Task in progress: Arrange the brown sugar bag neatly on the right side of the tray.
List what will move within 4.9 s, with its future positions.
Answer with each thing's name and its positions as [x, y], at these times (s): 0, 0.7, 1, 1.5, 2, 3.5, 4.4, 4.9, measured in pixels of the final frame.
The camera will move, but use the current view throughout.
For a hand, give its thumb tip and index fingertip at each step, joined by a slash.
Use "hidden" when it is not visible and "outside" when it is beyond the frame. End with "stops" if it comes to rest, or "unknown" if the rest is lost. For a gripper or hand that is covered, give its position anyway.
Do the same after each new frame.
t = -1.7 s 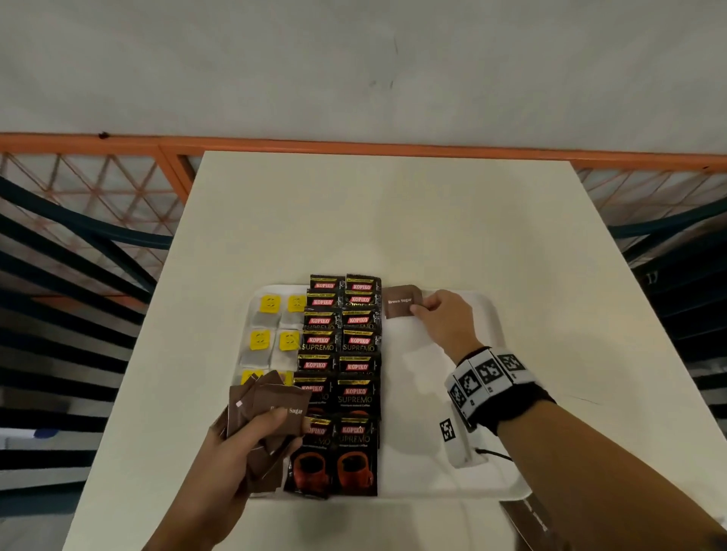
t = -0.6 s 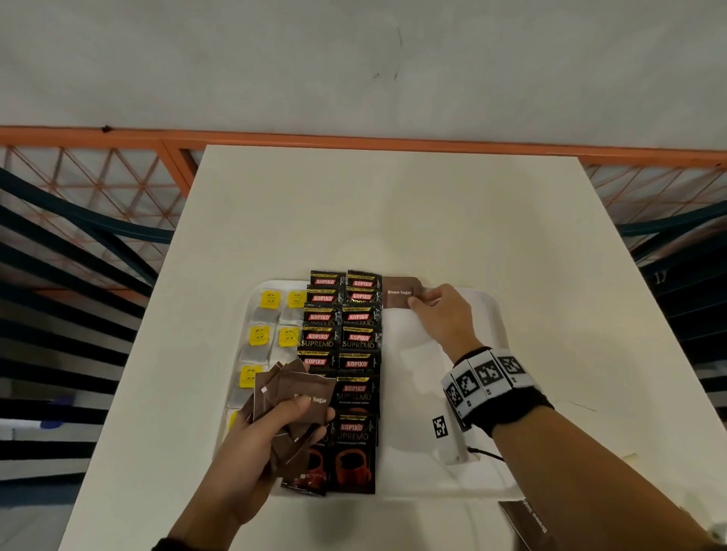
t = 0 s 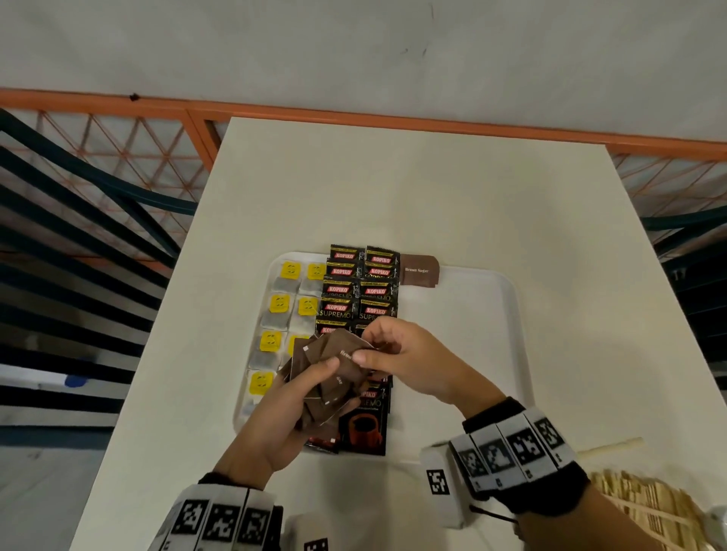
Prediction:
stack of brown sugar packets: [323, 377] [313, 362] [313, 365] [321, 365] [330, 367] [329, 376] [327, 377] [315, 373]
brown sugar packet: [349, 353] [358, 359] [390, 321] [421, 282] [419, 282] [419, 273] stops
brown sugar packet: hidden hidden hidden hidden hidden hidden [349, 357] [390, 332]
left hand: [338, 361]/[350, 341] [342, 364]/[340, 335] [338, 357]/[341, 332] [331, 355]/[343, 327] [345, 362]/[347, 336] [335, 362]/[351, 333] [356, 374]/[358, 348] [339, 364]/[345, 339]
right hand: [352, 356]/[357, 348] [374, 362]/[368, 352] [408, 327]/[402, 315] [436, 287]/[437, 281] [433, 282]/[442, 279] [426, 292]/[431, 286] [357, 351]/[352, 340] [406, 341]/[407, 336]

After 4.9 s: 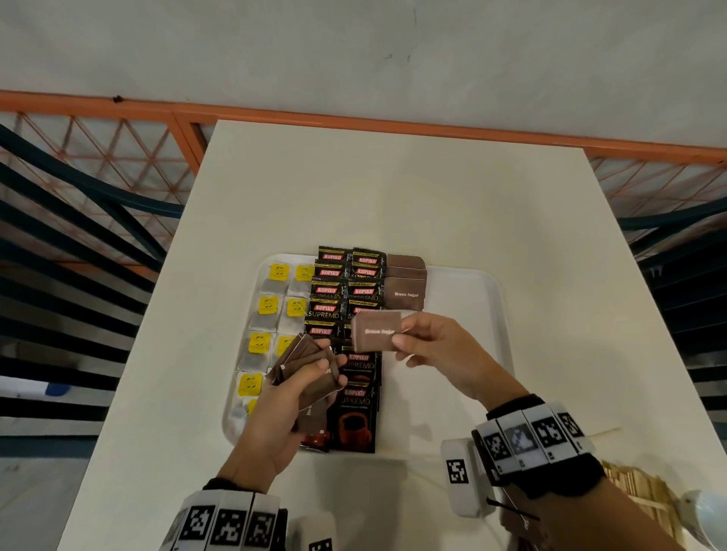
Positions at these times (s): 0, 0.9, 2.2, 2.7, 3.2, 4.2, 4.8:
brown sugar packet: [377, 331] [403, 303] stops
brown sugar packet: hidden hidden [358, 386] [415, 321] [403, 315] stops
brown sugar packet: hidden hidden hidden hidden hidden [349, 357] [371, 386]
left hand: [328, 363]/[334, 339] [333, 367]/[332, 338] [333, 367]/[333, 345] [305, 358]/[322, 340] [319, 373]/[329, 337] [337, 379]/[330, 342] [319, 377]/[326, 363]
right hand: [394, 339]/[395, 335] [418, 303]/[426, 304] [375, 380]/[368, 371] [427, 321]/[427, 320] [415, 312]/[421, 310] [345, 384]/[351, 374] [390, 381]/[387, 379]

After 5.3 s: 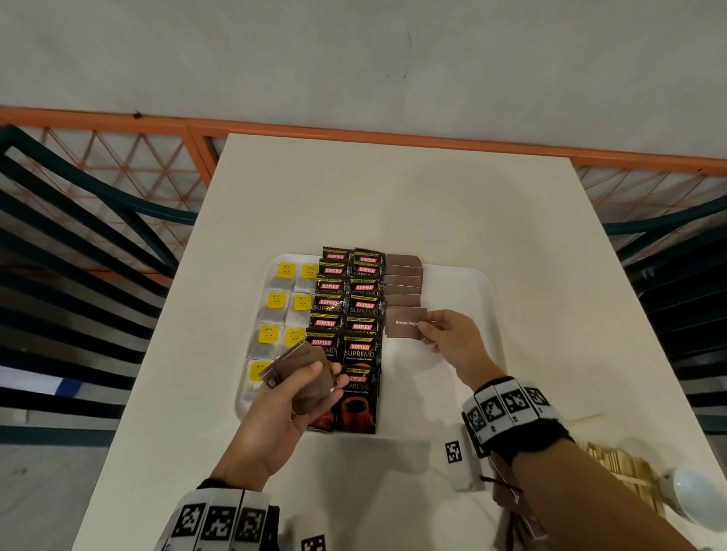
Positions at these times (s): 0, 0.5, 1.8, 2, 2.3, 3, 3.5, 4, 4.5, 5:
stack of brown sugar packets: [300, 375] [311, 373] [311, 386] [317, 390] [322, 388] [308, 384] [308, 388] [317, 391] [324, 393] [319, 410]
brown sugar packet: hidden hidden [412, 338] [406, 330] [401, 332] [403, 325] stops
brown sugar packet: hidden hidden hidden hidden hidden [348, 380] [375, 367] [405, 342] [404, 336] [404, 336]
left hand: [319, 367]/[329, 352] [317, 378]/[333, 343] [329, 388]/[338, 367] [326, 398]/[342, 369] [337, 397]/[340, 364] [337, 390]/[337, 366] [334, 399]/[340, 378] [322, 394]/[333, 369] [338, 408]/[340, 373] [326, 420]/[341, 395]
right hand: [421, 324]/[421, 320] [414, 321]/[424, 318] [424, 350]/[419, 345] [418, 337]/[416, 335] [413, 333]/[419, 331] [363, 387]/[361, 386] [395, 380]/[392, 377] [422, 350]/[420, 351] [386, 355]/[382, 364] [382, 412]/[380, 409]

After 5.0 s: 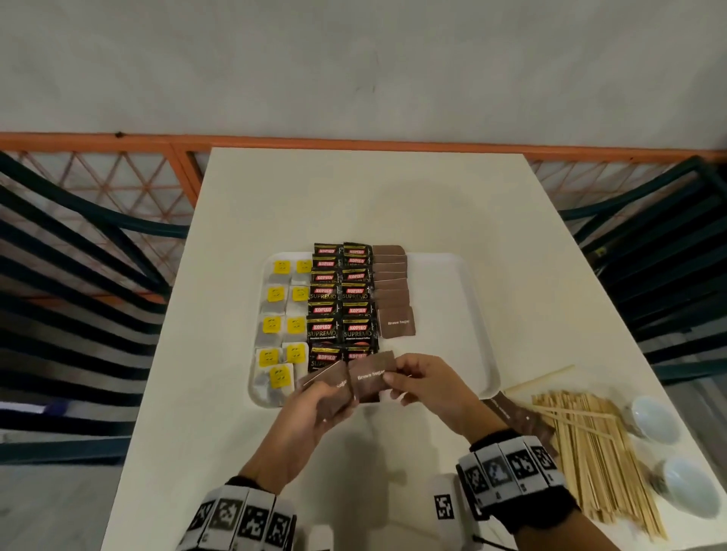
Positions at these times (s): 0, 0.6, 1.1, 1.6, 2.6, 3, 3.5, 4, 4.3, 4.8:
stack of brown sugar packets: [327, 386] [344, 381] [342, 375] [360, 365] [393, 349] stops
brown sugar packet: [373, 374] [397, 331] [398, 323] [398, 323] [398, 323] [398, 323] hidden hidden hidden hidden
brown sugar packet: hidden hidden [371, 368] [406, 345] [402, 330] stops
bunch of brown sugar packets: [520, 420] [520, 420] [520, 420] [520, 420] [520, 420] [520, 420] [523, 461] [509, 464] [506, 461] [461, 442]
left hand: [336, 389]/[346, 368] [359, 389]/[358, 366] [366, 378]/[354, 357] [362, 369]/[367, 360] [389, 336]/[384, 323] [432, 375]/[432, 364] [516, 493]/[518, 406] [502, 506]/[500, 451] [476, 461]/[486, 422] [449, 423]/[456, 401]
right hand: [385, 377]/[383, 375] [408, 333]/[413, 334] [393, 350]/[388, 350] [421, 355]/[418, 353] [422, 338]/[418, 336] [479, 354]/[472, 353] [532, 539]/[518, 443] [532, 537]/[507, 482] [529, 473]/[498, 438] [516, 429]/[492, 411]

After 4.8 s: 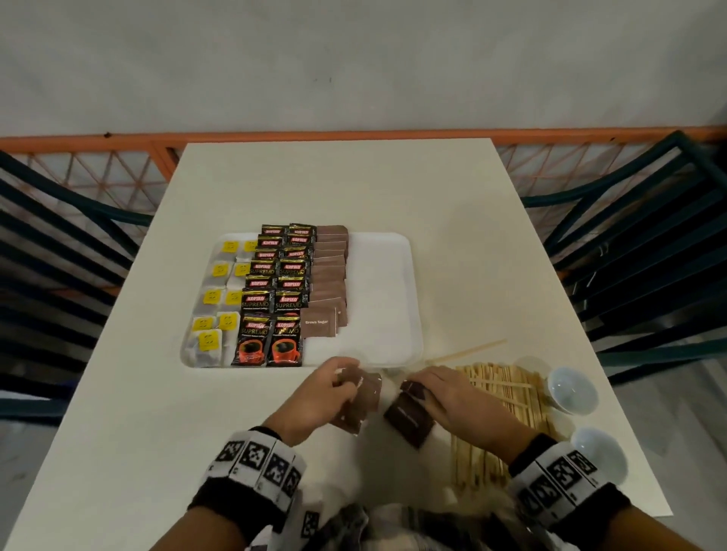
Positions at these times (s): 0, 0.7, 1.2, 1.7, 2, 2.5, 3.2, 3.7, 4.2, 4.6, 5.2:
bunch of brown sugar packets: [358, 400] [337, 415] [269, 415] [200, 436] [130, 443] [80, 405] [68, 381] [59, 365] [8, 359] [88, 358] [84, 349]
brown sugar packet: [409, 419] [409, 419] [411, 449] [348, 394] [348, 400] [313, 351] [310, 335] [284, 325] stops
brown sugar packet: hidden hidden hidden hidden hidden hidden hidden [167, 347] [193, 343] [300, 330] [289, 343]
left hand: [350, 383]/[364, 364] [368, 376]/[370, 367] [285, 394]/[287, 368] [234, 417]/[234, 391] [183, 426]/[184, 399] [152, 390]/[157, 365] [181, 375]/[191, 348] [217, 353]/[226, 331] [206, 376]/[227, 332] [215, 375]/[220, 336] [225, 372]/[227, 334]
right hand: [416, 391]/[400, 375] [357, 368]/[355, 356] [413, 465]/[414, 423] [373, 393]/[360, 397] [363, 394]/[359, 382] [338, 345]/[335, 338] [327, 324]/[338, 312] [225, 362]/[230, 351] [259, 343]/[260, 339] [335, 332]/[337, 328] [313, 326]/[322, 323]

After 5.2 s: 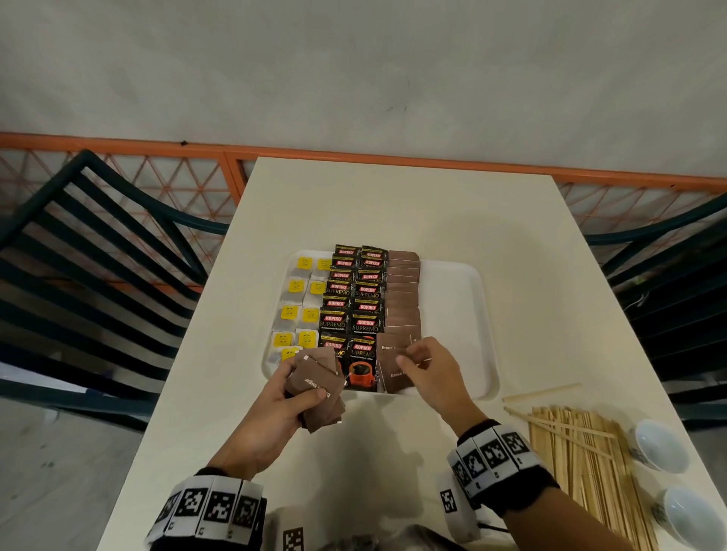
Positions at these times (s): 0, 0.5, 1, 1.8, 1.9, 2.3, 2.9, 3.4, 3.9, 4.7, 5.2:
bunch of brown sugar packets: [315, 387] [323, 397] [316, 391] [308, 394] [307, 394] [316, 390] [323, 391] [333, 398] [341, 399] [350, 369] [343, 361]
brown sugar packet: hidden [326, 376] [420, 342] [393, 378] stops
brown sugar packet: hidden hidden hidden hidden hidden hidden [339, 372] [413, 336] [400, 346] [396, 347] [394, 349]
brown sugar packet: hidden hidden hidden hidden hidden hidden hidden hidden hidden [364, 356] [394, 323]
left hand: [324, 395]/[326, 357] [332, 401]/[330, 359] [320, 400]/[324, 358] [311, 402]/[316, 362] [309, 404]/[316, 363] [319, 398]/[321, 357] [323, 399]/[331, 354] [333, 407]/[337, 369] [342, 395]/[340, 364] [358, 359]/[352, 338] [342, 347]/[342, 332]
right hand: [399, 354]/[406, 351] [343, 381]/[348, 379] [419, 336]/[418, 316] [395, 377]/[389, 366] [393, 375]/[388, 364] [385, 352]/[388, 347] [350, 382]/[352, 378] [428, 340]/[427, 336] [413, 340]/[422, 333] [373, 351]/[377, 349] [405, 322]/[404, 318]

